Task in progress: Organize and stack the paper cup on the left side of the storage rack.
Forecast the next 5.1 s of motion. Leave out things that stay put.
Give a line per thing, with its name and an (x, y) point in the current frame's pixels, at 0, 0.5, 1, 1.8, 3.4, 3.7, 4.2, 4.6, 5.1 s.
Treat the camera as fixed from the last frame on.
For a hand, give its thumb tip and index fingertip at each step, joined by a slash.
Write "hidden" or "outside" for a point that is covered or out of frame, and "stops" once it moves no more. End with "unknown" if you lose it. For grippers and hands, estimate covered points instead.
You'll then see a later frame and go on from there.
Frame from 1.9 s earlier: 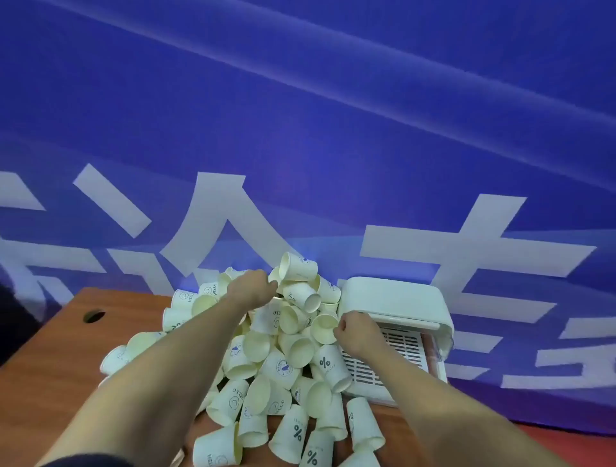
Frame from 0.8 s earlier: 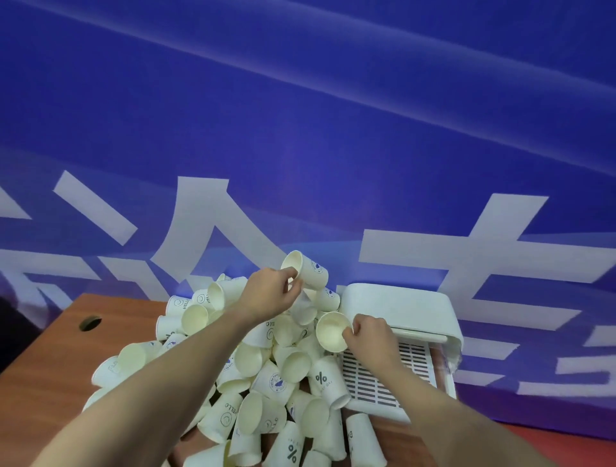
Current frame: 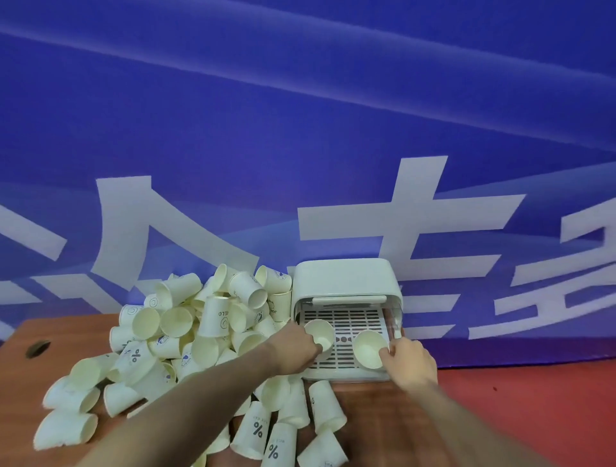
white paper cup with blue logo: (320, 337) (317, 343) (311, 347) hidden hidden hidden hidden hidden hidden
white paper cup: (370, 349) (360, 338) (329, 333) (309, 344) (312, 353) (312, 353) (312, 353) hidden hidden
white paper cup: hidden hidden hidden hidden outside (297, 433) (307, 329) (314, 338) (310, 348)
white paper cup with blue logo: (322, 453) (322, 453) (322, 453) (322, 453) (324, 443) (343, 377) (357, 349) (356, 344) (336, 329)
left hand: (312, 351)/(305, 346) (311, 358)/(305, 361) (303, 346)/(293, 340) (255, 334)/(241, 334) outside (286, 422)/(284, 411) (294, 339)/(296, 341) (303, 344)/(305, 345) (282, 351)/(277, 351)
right hand: (387, 350)/(395, 364) (375, 339)/(382, 353) (346, 331)/(355, 345) (325, 339)/(334, 353) (336, 439)/(346, 440) (358, 377)/(369, 381) (369, 357)/(381, 363) (367, 351)/(380, 359) (338, 342)/(343, 351)

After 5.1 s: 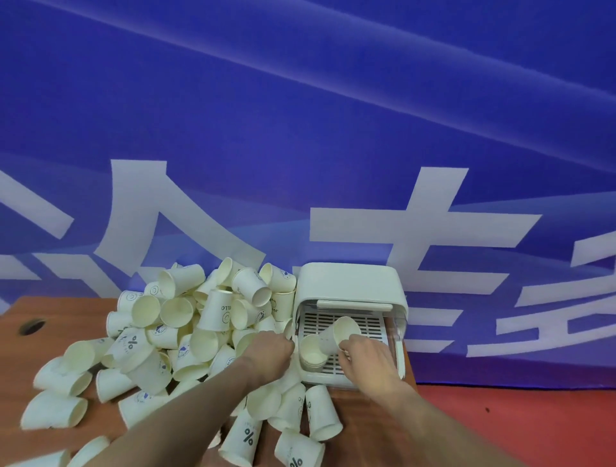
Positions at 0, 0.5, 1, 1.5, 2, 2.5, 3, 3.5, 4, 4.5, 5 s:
white paper cup with blue logo: (340, 334) (316, 339) (309, 348) hidden hidden hidden (312, 353) hidden hidden hidden hidden
white paper cup: hidden hidden hidden (250, 347) (251, 345) (254, 334) (283, 329) (314, 335) (318, 345) (313, 350) hidden
white paper cup with percent sign: (281, 364) (281, 364) (281, 364) (279, 368) (283, 373) (287, 365) (338, 346) (361, 346) (360, 341) (334, 334) (321, 339)
left hand: (283, 351)/(278, 351) (261, 344)/(252, 344) (252, 346)/(245, 346) (220, 354)/(231, 352) (221, 349)/(226, 360) (229, 351)/(239, 348) (284, 343)/(274, 344) (307, 345)/(302, 346) (305, 351)/(300, 350) (289, 354)/(285, 351) (274, 353)/(267, 353)
right hand: (342, 347)/(346, 357) (335, 352)/(331, 354) (323, 354)/(323, 358) (284, 353)/(281, 343) (280, 359)/(282, 349) (293, 361)/(298, 357) (338, 350)/(346, 347) (363, 350)/(368, 350) (358, 343)/(364, 346) (332, 341)/(339, 342) (327, 349)/(326, 349)

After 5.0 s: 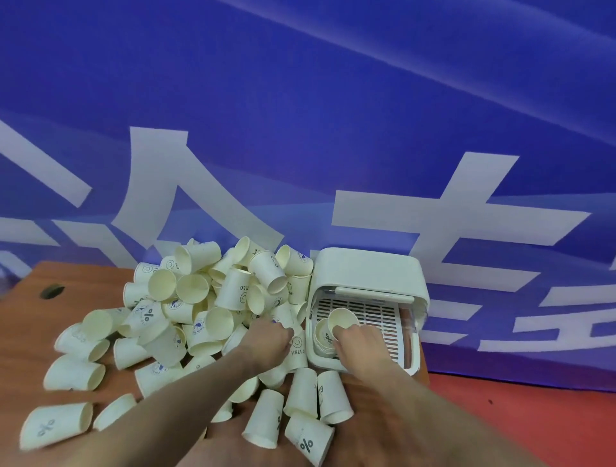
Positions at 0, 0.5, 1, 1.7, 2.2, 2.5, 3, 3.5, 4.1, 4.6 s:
white paper cup with percent sign: (309, 437) (309, 437) (309, 437) (324, 436) (320, 442) (319, 434) (312, 363) (326, 315) (332, 326) (331, 331)
white paper cup with dark print: (334, 397) (334, 397) (334, 397) (334, 397) (336, 399) (340, 396) (357, 347) (374, 338) (375, 345) (373, 338)
left hand: (288, 338)/(281, 336) (287, 342)/(280, 337) (306, 390)/(296, 383) (332, 447)/(310, 438) (323, 433)/(306, 433) (310, 416)/(296, 412) (295, 359)/(280, 371) (308, 317)/(298, 326) (318, 324)/(307, 332) (320, 324)/(306, 335)
right hand: (343, 338)/(342, 337) (341, 339)/(341, 341) (344, 360)/(346, 366) (357, 410)/(355, 407) (367, 400)/(360, 403) (363, 393)/(361, 397) (375, 355)/(387, 370) (391, 348)/(401, 364) (392, 354)/(403, 368) (390, 348)/(401, 363)

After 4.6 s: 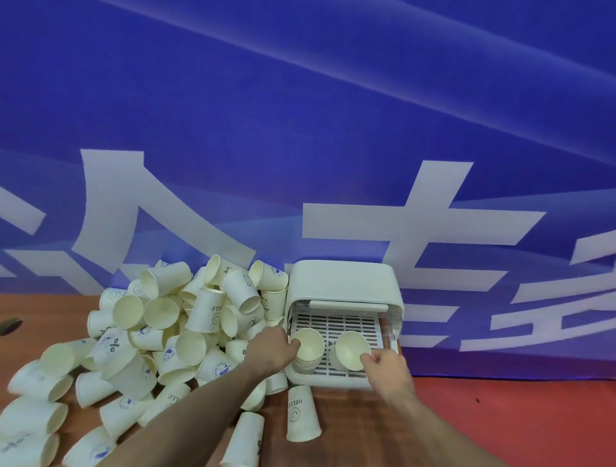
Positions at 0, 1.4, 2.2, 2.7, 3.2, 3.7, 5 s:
white paper cup with dark print: (350, 350) (306, 346) (306, 346) (306, 346) (306, 346) (306, 346) hidden
white paper cup: (254, 395) (254, 395) (249, 391) (251, 388) (253, 386) (258, 388) (305, 335)
white paper cup with percent sign: (244, 441) (244, 441) (244, 441) (244, 441) (253, 430) (283, 429) (354, 372)
left hand: (295, 340)/(281, 353) (264, 350)/(251, 365) (246, 407)/(240, 392) (234, 408)/(233, 404) (236, 400)/(236, 399) (252, 392)/(247, 391) (279, 381)/(277, 371)
right hand: (367, 359)/(378, 374) (324, 348)/(332, 360) (291, 433)/(304, 433) (285, 457)/(296, 447) (286, 438)/(296, 441) (308, 416)/(320, 422) (375, 374)/(385, 390)

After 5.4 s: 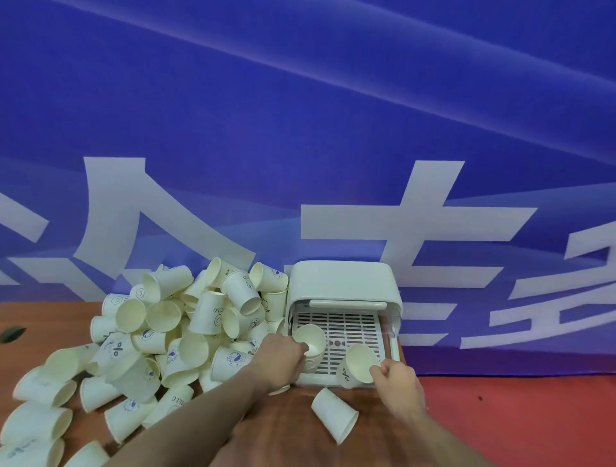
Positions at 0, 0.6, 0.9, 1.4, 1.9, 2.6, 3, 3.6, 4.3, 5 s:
white paper cup with percent sign: (357, 366) (341, 333) (322, 329) (311, 340) (308, 343) (308, 343) (308, 343) (308, 343) (308, 343) hidden
white paper cup: (226, 411) (226, 411) (226, 411) (226, 411) (226, 411) (226, 403) (228, 401) (246, 407) (288, 326) (306, 330)
white paper cup with HELLO print: (335, 415) (335, 415) (335, 415) (335, 415) (335, 415) (329, 418) (325, 412) (325, 425) (353, 378) (359, 373)
left hand: (301, 354)/(298, 350) (280, 347)/(276, 343) (268, 347)/(265, 341) (264, 356)/(256, 354) (262, 362)/(255, 359) (239, 412)/(222, 403) (240, 412)/(222, 411) (250, 410)/(241, 403) (290, 333)/(285, 330) (309, 344)/(303, 341)
right hand: (377, 371)/(387, 385) (361, 341)/(372, 354) (343, 336)/(351, 347) (331, 344)/(336, 356) (334, 346)/(344, 365) (337, 412)/(353, 432) (337, 422)/(338, 426) (342, 418)/(347, 438) (366, 365)/(374, 380) (371, 366)/(379, 379)

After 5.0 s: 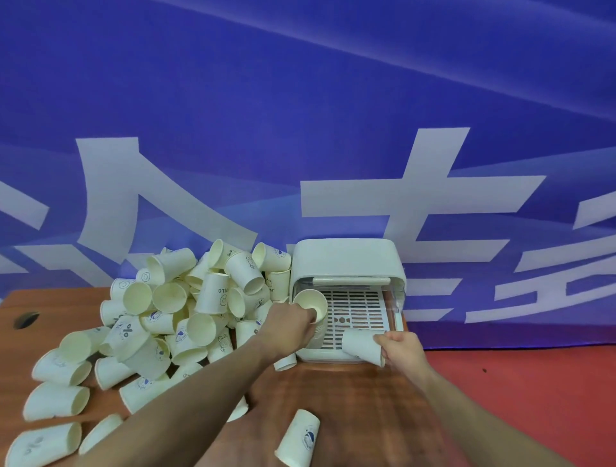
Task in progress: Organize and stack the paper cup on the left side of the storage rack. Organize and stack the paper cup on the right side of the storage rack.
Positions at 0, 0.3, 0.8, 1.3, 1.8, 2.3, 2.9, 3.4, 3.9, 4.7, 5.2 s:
white paper cup with HELLO print: (364, 347) (361, 346) (355, 314) (322, 302) (312, 312) (314, 314) hidden hidden hidden hidden hidden
stack of nested white paper cups: hidden hidden hidden hidden hidden (314, 323) (317, 319) (319, 295) (319, 297) (312, 295) (312, 295)
left hand: (313, 320)/(307, 318) (317, 324)/(310, 322) (302, 325)/(301, 313) (279, 329)/(276, 319) (276, 333)/(272, 325) (297, 320)/(290, 318) (304, 314)/(312, 321) (314, 296)/(322, 288) (312, 290)/(318, 284) (277, 323)/(280, 330) (169, 401)/(171, 399)
right hand: (376, 340)/(384, 352) (372, 340)/(377, 354) (363, 317)/(376, 333) (335, 323)/(342, 324) (320, 323)/(321, 320) (340, 311)/(351, 317) (332, 307)/(329, 314) (332, 290)/(323, 289) (327, 291)/(318, 288) (322, 323)/(318, 326) (245, 387)/(247, 390)

